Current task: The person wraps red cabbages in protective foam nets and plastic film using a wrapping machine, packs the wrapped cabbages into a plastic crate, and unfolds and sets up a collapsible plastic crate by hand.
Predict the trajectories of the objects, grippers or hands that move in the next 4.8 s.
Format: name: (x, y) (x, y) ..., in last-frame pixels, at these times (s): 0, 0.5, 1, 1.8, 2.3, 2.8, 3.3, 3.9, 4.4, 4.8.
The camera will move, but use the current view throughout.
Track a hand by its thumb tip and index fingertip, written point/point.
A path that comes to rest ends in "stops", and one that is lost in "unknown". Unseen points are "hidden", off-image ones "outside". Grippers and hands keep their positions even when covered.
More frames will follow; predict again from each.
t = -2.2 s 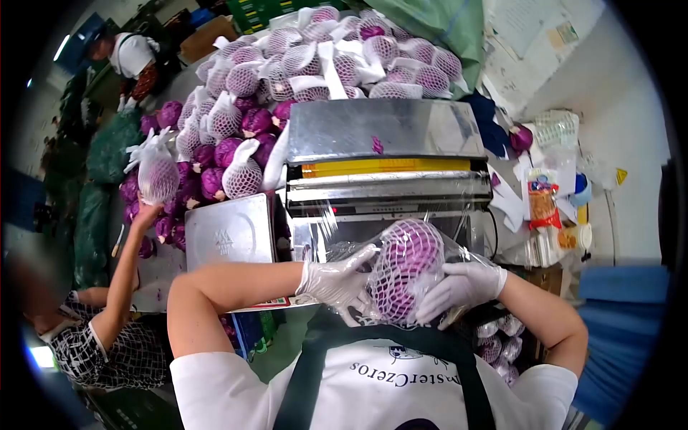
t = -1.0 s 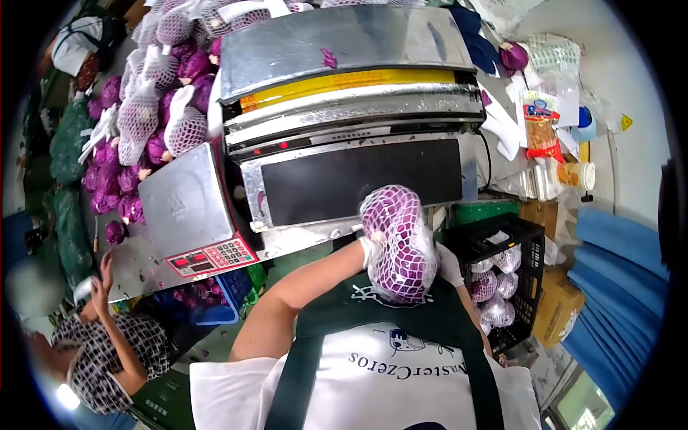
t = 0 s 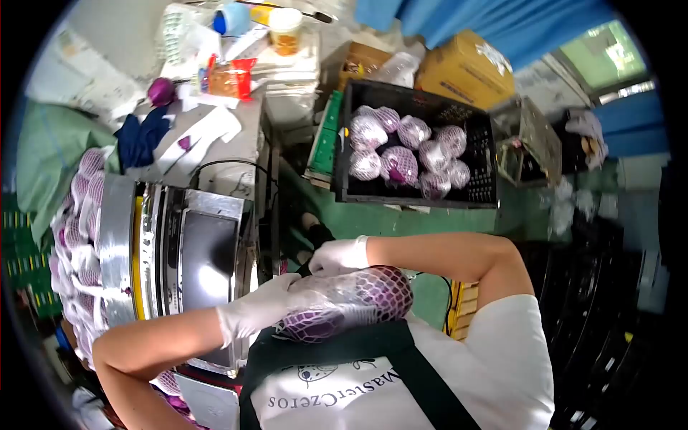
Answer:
film-wrapped netted pair of red cabbages: (344, 304) (436, 285) (484, 196) (460, 158) (391, 124) (373, 123) (382, 122) (402, 120) (386, 127) (385, 129)
film-wrapped netted red cabbage: (367, 131) (367, 131) (367, 129) (408, 112) (408, 112) (397, 121) (399, 130) (421, 142) (388, 135) (384, 140)
film-wrapped netted red cabbage: (364, 164) (364, 164) (364, 164) (365, 179) (356, 195) (378, 177) stops
left hand: (322, 305)/(318, 279) (426, 281)/(450, 252) (377, 130)/(344, 141) (383, 171)/(354, 160) (395, 180)/(381, 170) (389, 161)/(376, 147) (390, 135)/(384, 114) (451, 164)/(446, 143) (405, 123)/(391, 111) (395, 127)/(392, 109)
right hand: (318, 281)/(318, 281) (414, 243)/(389, 257) (493, 176)/(467, 182) (468, 150)/(453, 155) (393, 130)/(395, 123) (395, 127)/(401, 110) (406, 130)/(418, 122) (467, 124)/(470, 129) (424, 121)/(422, 115) (458, 131)/(460, 123)

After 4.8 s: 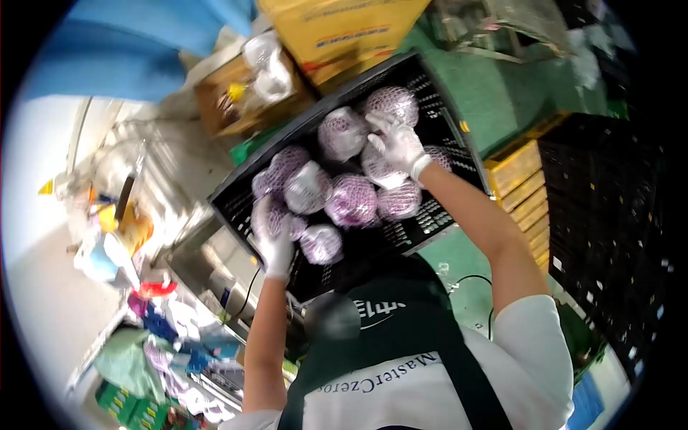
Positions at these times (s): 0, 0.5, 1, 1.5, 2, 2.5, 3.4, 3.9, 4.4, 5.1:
black plastic crate of wrapped cabbages: (353, 177) (353, 183) (481, 193) (663, 195) hidden hidden (653, 179) (642, 177) hidden hidden
left hand: (283, 222)/(263, 204) (255, 241)/(264, 245) (386, 209)/(395, 235) unknown
right hand: (374, 139)/(373, 116) (444, 123)/(450, 126) (553, 181)/(543, 181) unknown

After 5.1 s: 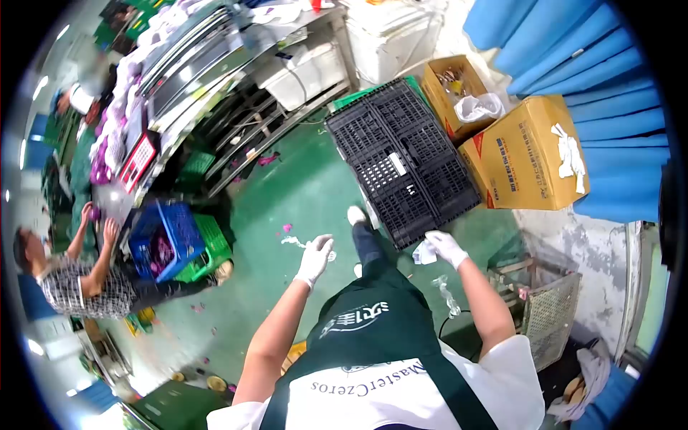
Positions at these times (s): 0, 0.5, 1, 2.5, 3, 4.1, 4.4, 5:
black collapsible plastic crate: (401, 161) (400, 146) (414, 137) (405, 144) (397, 157) stops
white paper sheet: hidden hidden (423, 126) (423, 126) (423, 126) (392, 176) (397, 176) hidden
left hand: (332, 243)/(331, 237) (356, 148)/(355, 147) (386, 127)/(381, 121) (372, 107)/(370, 102) (349, 95)/(353, 96) (358, 98)/(359, 96) stops
right hand: (428, 236)/(424, 236) (398, 145)/(413, 149) (447, 119)/(455, 112) (424, 171)/(432, 181) (416, 175)/(428, 173) (397, 187)/(406, 182) (397, 191)/(397, 190) (458, 88)/(465, 84)

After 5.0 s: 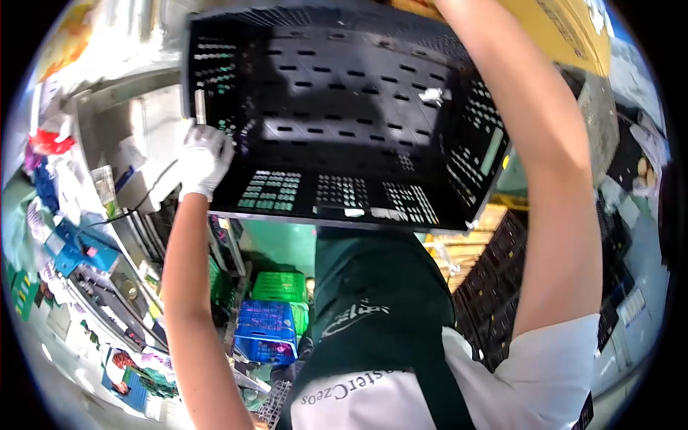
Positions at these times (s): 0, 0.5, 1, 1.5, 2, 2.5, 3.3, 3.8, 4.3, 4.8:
scrap of clear plastic film: hidden (459, 250) (567, 321) hidden hidden hidden hidden hidden hidden hidden
pair of red cabbages in white foam net: hidden hidden hidden hidden (180, 372) (180, 372) (180, 373) (92, 352) (77, 310) (78, 319)
left hand: (225, 139)/(222, 139) (228, 136)/(227, 134) (383, 201)/(389, 197) (309, 269)/(309, 255) (218, 346)/(218, 337) (175, 374)/(173, 370) (183, 380)/(191, 382) (93, 355)/(90, 361) (73, 325)/(73, 324) (84, 326)/(84, 333)
right hand: outside (459, 271)/(471, 258) (570, 285)/(557, 275) unknown

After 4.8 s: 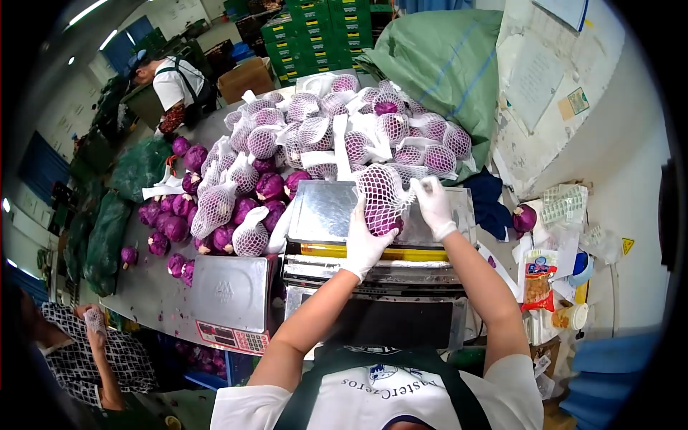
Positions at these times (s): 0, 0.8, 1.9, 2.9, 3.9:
left hand: (394, 232)/(363, 196) (369, 204)/(360, 173) (344, 172)/(330, 148) (331, 267)/(331, 265) (371, 233)/(378, 175)
right hand: (410, 183)/(416, 181) (405, 184)/(406, 182) (414, 177)/(419, 164) (418, 268)/(421, 268) (405, 212)/(406, 181)

